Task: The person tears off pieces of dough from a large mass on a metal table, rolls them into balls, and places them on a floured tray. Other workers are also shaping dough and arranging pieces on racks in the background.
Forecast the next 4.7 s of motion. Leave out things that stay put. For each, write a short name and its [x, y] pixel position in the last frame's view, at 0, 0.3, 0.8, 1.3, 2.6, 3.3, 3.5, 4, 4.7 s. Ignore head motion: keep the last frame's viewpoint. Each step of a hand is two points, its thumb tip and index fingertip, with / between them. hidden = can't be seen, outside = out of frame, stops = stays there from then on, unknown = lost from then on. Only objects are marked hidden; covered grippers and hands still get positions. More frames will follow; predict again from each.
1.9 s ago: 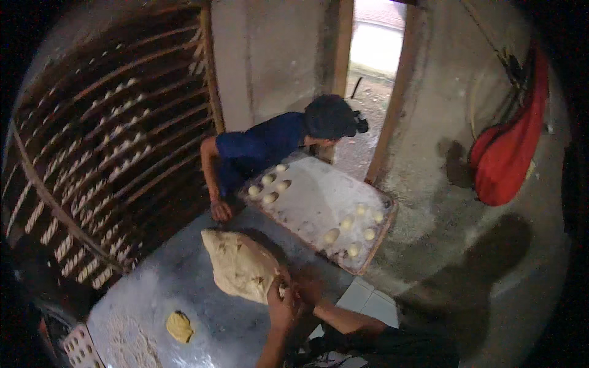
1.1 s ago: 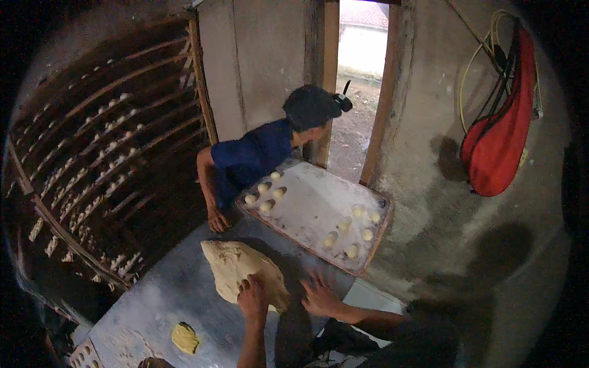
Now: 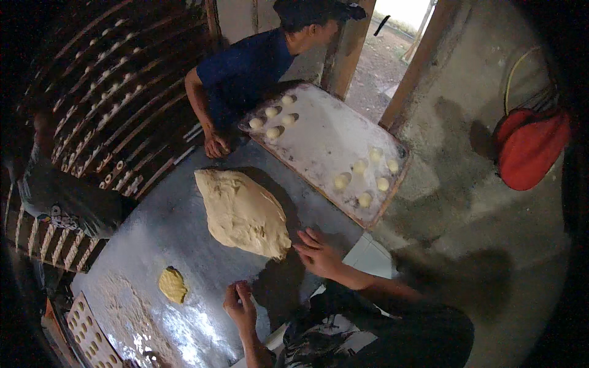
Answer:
small dough ball: hidden hidden [307, 227] [398, 151] stops
small dough ball: hidden hidden hidden hidden hidden hidden [320, 229] [315, 228] [308, 226]
left hand: [237, 283]/[244, 283] [235, 285]/[244, 284] [260, 274]/[247, 272] [269, 252]/[252, 245] [274, 269]/[277, 259] [283, 275]/[288, 262] [282, 275]/[287, 262] [269, 285]/[270, 272] [261, 277]/[253, 270]
right hand: [301, 246]/[295, 232] [295, 236]/[291, 223] [304, 229]/[311, 215] [390, 152]/[403, 146] [307, 261]/[298, 243] [301, 235]/[299, 221] [306, 235]/[306, 216] [302, 229]/[298, 212] [305, 232]/[310, 216]

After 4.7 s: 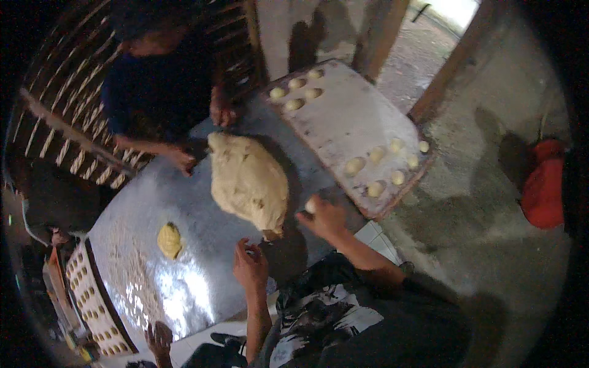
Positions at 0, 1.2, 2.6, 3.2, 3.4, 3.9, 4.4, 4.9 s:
small dough ball: [310, 206] [402, 128] stops
small dough ball: hidden hidden hidden [326, 277] [328, 258] [332, 218] [320, 212] [308, 205]
left hand: [252, 250]/[245, 242] [313, 241]/[310, 231] [283, 261]/[280, 243] [297, 229]/[292, 227] [299, 228]/[292, 228] [295, 231]/[288, 230] [253, 254]/[254, 247] [264, 244]/[246, 240]
right hand: [304, 212]/[312, 196] [301, 247]/[301, 254] [312, 214]/[311, 197] [315, 257]/[317, 257] [310, 227]/[311, 213] [319, 221]/[320, 200] [306, 214]/[302, 198] [303, 202]/[309, 189]

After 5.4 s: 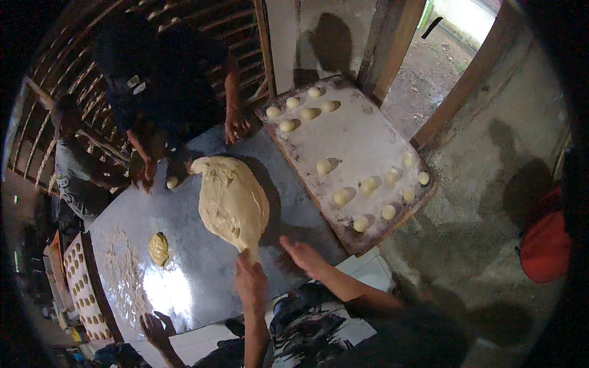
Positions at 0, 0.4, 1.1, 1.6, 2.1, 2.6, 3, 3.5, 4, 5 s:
large dough mass: [233, 201] [227, 206] [215, 204] [218, 207] [228, 204] [218, 212] [218, 212] [218, 212] [230, 203] [227, 207]
small dough ball: hidden [298, 288] hidden hidden hidden hidden hidden [291, 240] [354, 156] [343, 164]
left hand: [262, 269]/[248, 253] [297, 267]/[296, 259] [249, 276]/[254, 265] [262, 245]/[265, 242] [249, 234]/[242, 229] [232, 256]/[226, 245] [217, 266]/[217, 257] [211, 280]/[213, 273] [260, 249]/[241, 243] [288, 261]/[281, 263]
right hand: [286, 240]/[284, 236] [291, 266]/[287, 276] [278, 265]/[275, 247] [274, 252]/[270, 255] [276, 265]/[279, 251] [290, 238]/[291, 223] [287, 241]/[286, 225] [284, 230]/[291, 211] [331, 168]/[346, 152] [288, 292]/[295, 289]

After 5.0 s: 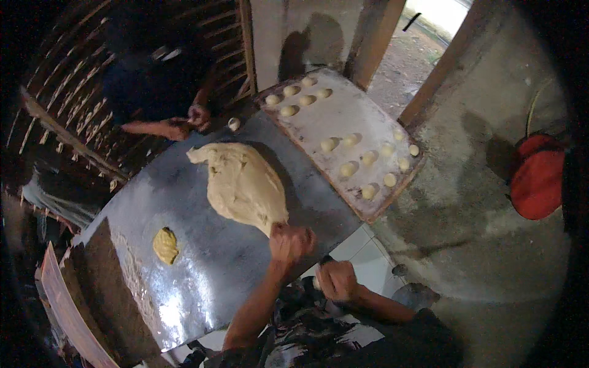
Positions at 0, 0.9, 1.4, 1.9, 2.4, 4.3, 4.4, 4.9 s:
small dough ball: [318, 282] hidden hidden [324, 222] hidden [378, 134] stops
left hand: [309, 235]/[301, 239] [302, 221]/[303, 228] [274, 212]/[265, 211] [275, 238]/[266, 229] [261, 250]/[259, 248] [306, 237]/[304, 234] [302, 233]/[300, 231] [270, 248]/[271, 238]
right hand: [314, 265]/[319, 263] [304, 216]/[303, 228] [300, 225]/[303, 208] [313, 222]/[308, 203] [306, 223]/[304, 206] [307, 263]/[305, 265] [306, 271]/[307, 271] [287, 247]/[284, 224]

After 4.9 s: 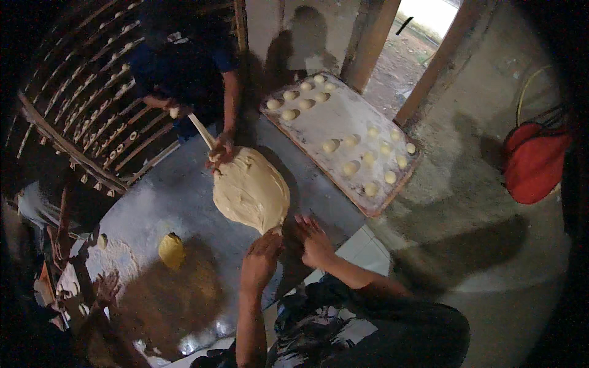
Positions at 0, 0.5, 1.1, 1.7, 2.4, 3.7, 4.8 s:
left hand: [279, 249]/[279, 239] [290, 244]/[287, 247] [279, 210]/[275, 207] [236, 241]/[241, 240] [251, 247]/[256, 249] [277, 232]/[264, 236] [271, 247]/[272, 233]
right hand: [294, 248]/[290, 225] [321, 222]/[322, 225] [302, 238]/[303, 223] [298, 217]/[296, 199] [325, 194]/[330, 175] [289, 233]/[285, 246] [299, 240]/[295, 223]

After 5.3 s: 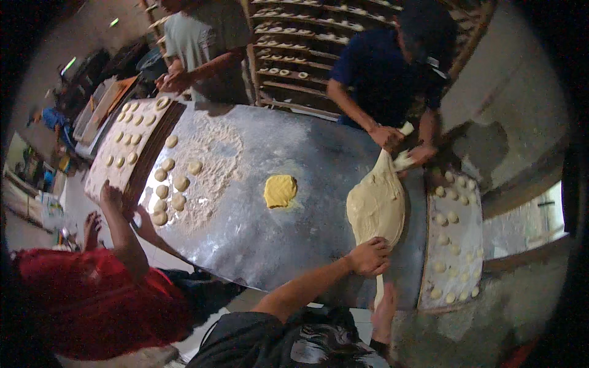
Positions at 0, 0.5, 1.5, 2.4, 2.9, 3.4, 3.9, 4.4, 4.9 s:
small dough ball: [378, 296] hidden hidden [395, 284] [395, 284] [386, 306] [417, 280] [402, 272] hidden
left hand: [386, 267]/[384, 261] [386, 273]/[395, 261] [261, 269]/[268, 260] [363, 214]/[367, 182] [399, 226]/[390, 197] [366, 287]/[370, 279] [385, 282]/[387, 274] [408, 261]/[407, 244] [426, 294]/[435, 267]
right hand: [387, 284]/[383, 284] [378, 301]/[389, 286] [287, 225]/[292, 204] [335, 293]/[350, 240] [370, 304]/[364, 277] [388, 293]/[379, 292] [423, 262]/[412, 273] [419, 266]/[411, 243] [430, 278]/[426, 256]

